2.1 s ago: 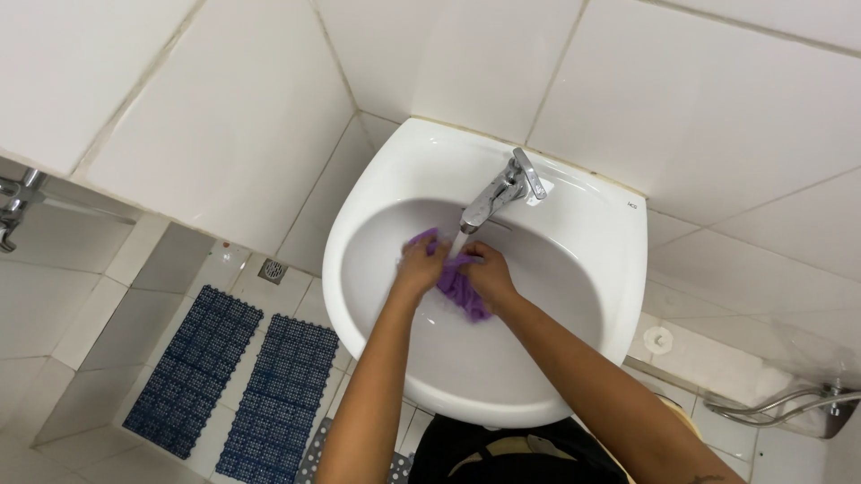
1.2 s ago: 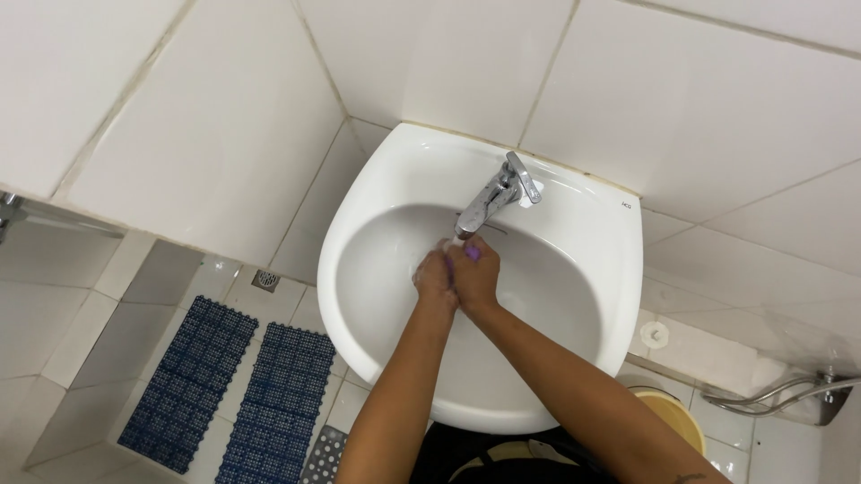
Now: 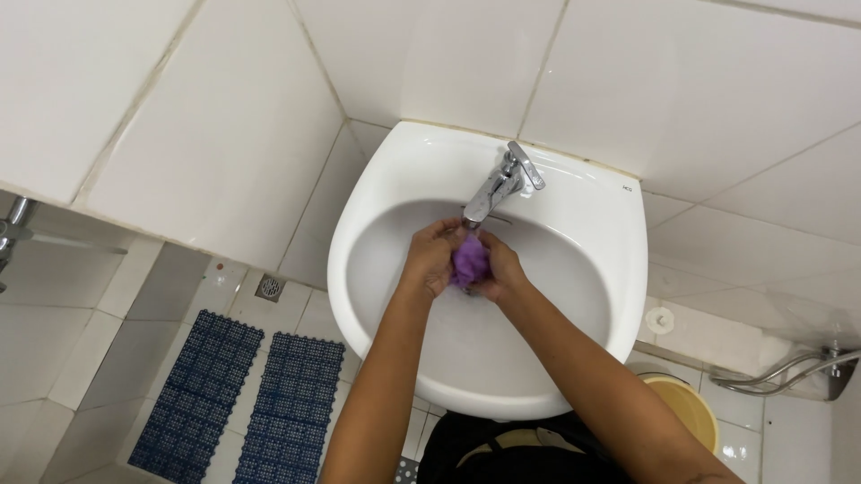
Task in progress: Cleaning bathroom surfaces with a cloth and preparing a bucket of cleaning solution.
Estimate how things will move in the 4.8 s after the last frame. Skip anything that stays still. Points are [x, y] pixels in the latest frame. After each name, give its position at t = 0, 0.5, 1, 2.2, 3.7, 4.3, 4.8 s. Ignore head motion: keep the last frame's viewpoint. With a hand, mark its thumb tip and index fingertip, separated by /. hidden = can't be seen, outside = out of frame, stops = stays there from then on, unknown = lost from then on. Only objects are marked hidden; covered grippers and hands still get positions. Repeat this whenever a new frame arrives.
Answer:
purple cleaning cloth: [470, 259] [472, 256] [460, 269] [487, 281] [472, 298] [504, 282] [601, 280]
chrome faucet lever handle: [526, 165] [526, 165] [526, 165] [496, 171] [478, 165] stops
left hand: [464, 229]/[466, 221] [461, 223]/[459, 217] [449, 242]/[446, 237] [473, 270]/[486, 267] [500, 287]/[489, 303] [489, 239]/[500, 267] [600, 195]/[587, 214]
right hand: [482, 235]/[466, 232] [483, 231]/[471, 247] [455, 248]/[476, 253] [453, 227]/[465, 189] [431, 338]/[434, 340] [521, 320]/[544, 280] [619, 321]/[617, 300]

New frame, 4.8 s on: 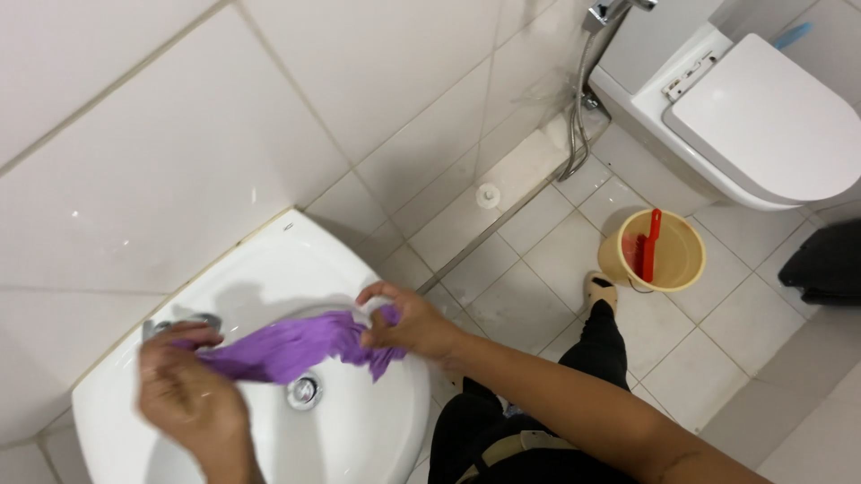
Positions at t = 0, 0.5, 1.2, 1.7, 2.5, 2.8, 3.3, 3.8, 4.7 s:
purple cleaning cloth: [296, 344] [557, 185] [616, 132] [525, 222] [539, 152] [519, 159] [531, 158] [559, 136] [578, 153]
left hand: [161, 344]/[201, 342] [508, 143]/[507, 144] [603, 118]/[588, 90] [486, 222]/[476, 211] [532, 180]/[524, 172] [531, 203]/[526, 195] [551, 191]/[551, 186] [574, 168]/[575, 165] [590, 172]/[575, 157]
right hand: [357, 338]/[359, 306] [612, 127]/[599, 130] [619, 122]/[594, 123] [563, 218]/[564, 214] [561, 116]/[572, 103] [507, 159]/[529, 143] [521, 171]/[525, 145] [554, 141]/[550, 126] [588, 143]/[585, 146]

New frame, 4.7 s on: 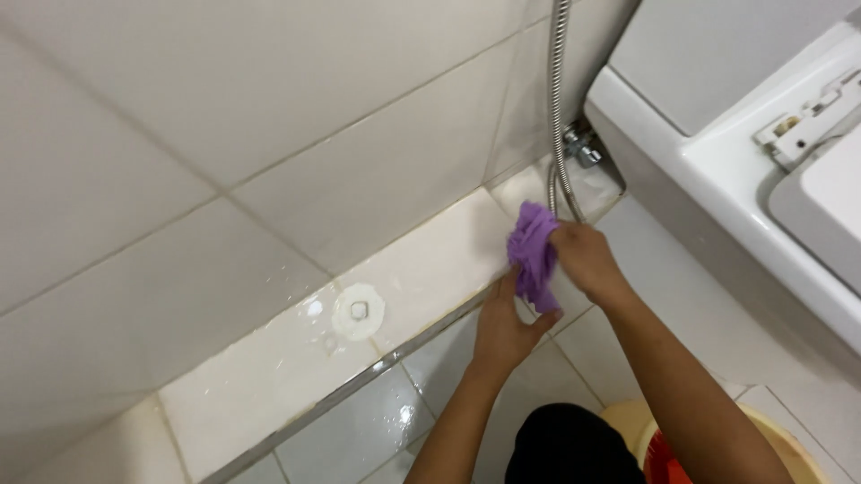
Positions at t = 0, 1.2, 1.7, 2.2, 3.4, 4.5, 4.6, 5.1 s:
purple cleaning cloth: [534, 255] [251, 394] [123, 480] outside outside outside outside [314, 341]
left hand: [549, 311]/[517, 271] [209, 457]/[210, 454] outside [49, 474]/[25, 472] outside outside [104, 451]/outside [348, 300]/[313, 291]
right hand: [553, 238]/[550, 243] [248, 372]/[270, 332] [100, 456]/[96, 435] outside outside outside outside [416, 359]/[382, 343]

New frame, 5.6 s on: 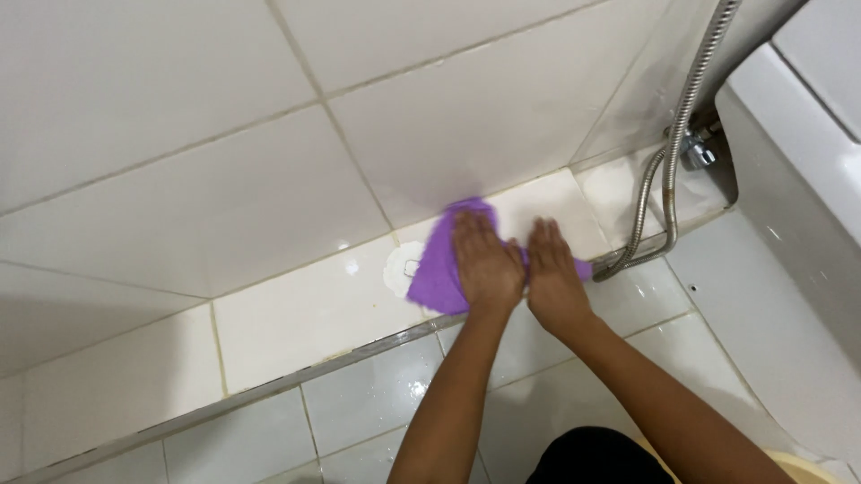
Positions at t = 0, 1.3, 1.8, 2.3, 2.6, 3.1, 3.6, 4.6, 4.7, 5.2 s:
purple cleaning cloth: [460, 262] [318, 288] [454, 191] [188, 302] [304, 210] [278, 264] [571, 183] outside outside [435, 160]
left hand: [514, 238]/[475, 212] [285, 308]/[300, 292] [212, 364]/[227, 349] [121, 385]/[126, 363] [88, 386]/[99, 356] [204, 336]/[160, 309] [481, 225]/[478, 178] [484, 195]/[484, 142] [479, 197]/[477, 147] [268, 284]/[278, 258]
right hand: [534, 269]/[530, 234] [327, 280]/[328, 258] [378, 207]/[431, 186] [198, 343]/[190, 322] [249, 243]/[294, 209] [283, 296]/[265, 281] [577, 156]/[605, 172] outside outside [431, 193]/[413, 175]

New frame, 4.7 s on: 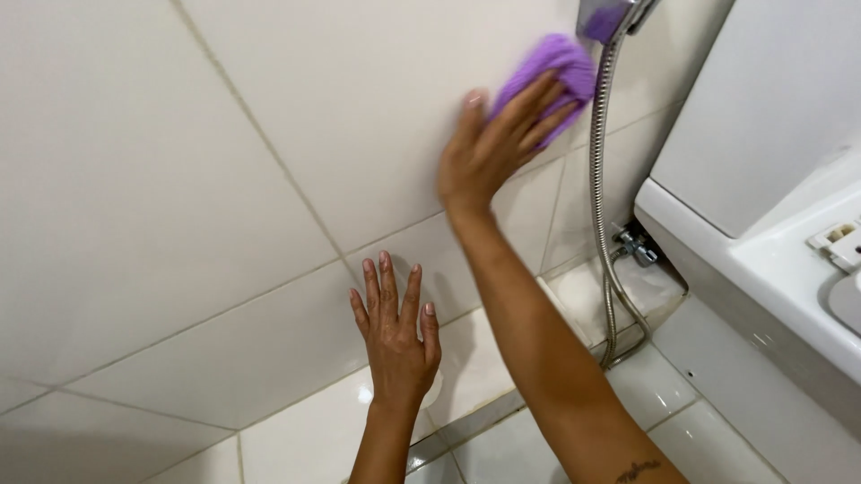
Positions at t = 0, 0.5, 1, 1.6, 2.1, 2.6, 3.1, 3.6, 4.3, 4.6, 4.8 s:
purple cleaning cloth: [546, 89] [403, 276] outside outside outside [63, 268] outside outside [227, 399] hidden hidden
left hand: [426, 302]/[418, 264] [254, 397]/[265, 374] outside outside outside [62, 422]/outside outside outside outside unknown
right hand: [475, 95]/[550, 79] [404, 304]/[387, 290] outside outside outside [105, 359]/outside outside outside [211, 364]/[174, 358] unknown

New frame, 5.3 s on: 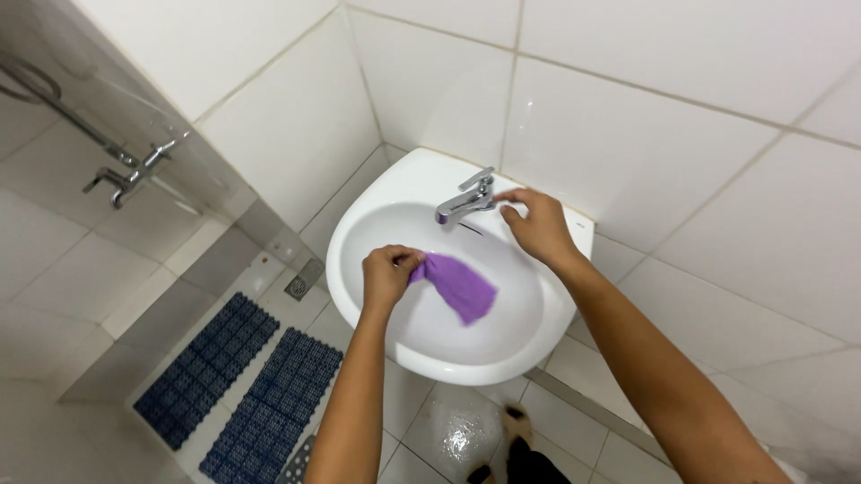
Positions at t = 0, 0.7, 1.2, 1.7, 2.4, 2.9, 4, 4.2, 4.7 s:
purple cleaning cloth: [456, 285] [445, 269] [431, 278] [440, 267] [456, 253] [436, 251] [430, 254] [441, 265] [433, 256]
left hand: [421, 257]/[420, 258] [427, 258]/[434, 241] [419, 253]/[419, 257] [444, 235]/[437, 233] [445, 267]/[438, 244] [419, 257]/[439, 223] [419, 219]/[428, 232] [430, 241]/[433, 244] [428, 237]/[421, 232]
right hand: [500, 209]/[492, 200] [471, 180]/[476, 185] [432, 267]/[427, 251] [460, 231]/[450, 234] [485, 233]/[469, 228] [449, 230]/[430, 243] [447, 269]/[450, 269] [441, 277]/[450, 264] [469, 211]/[493, 193]

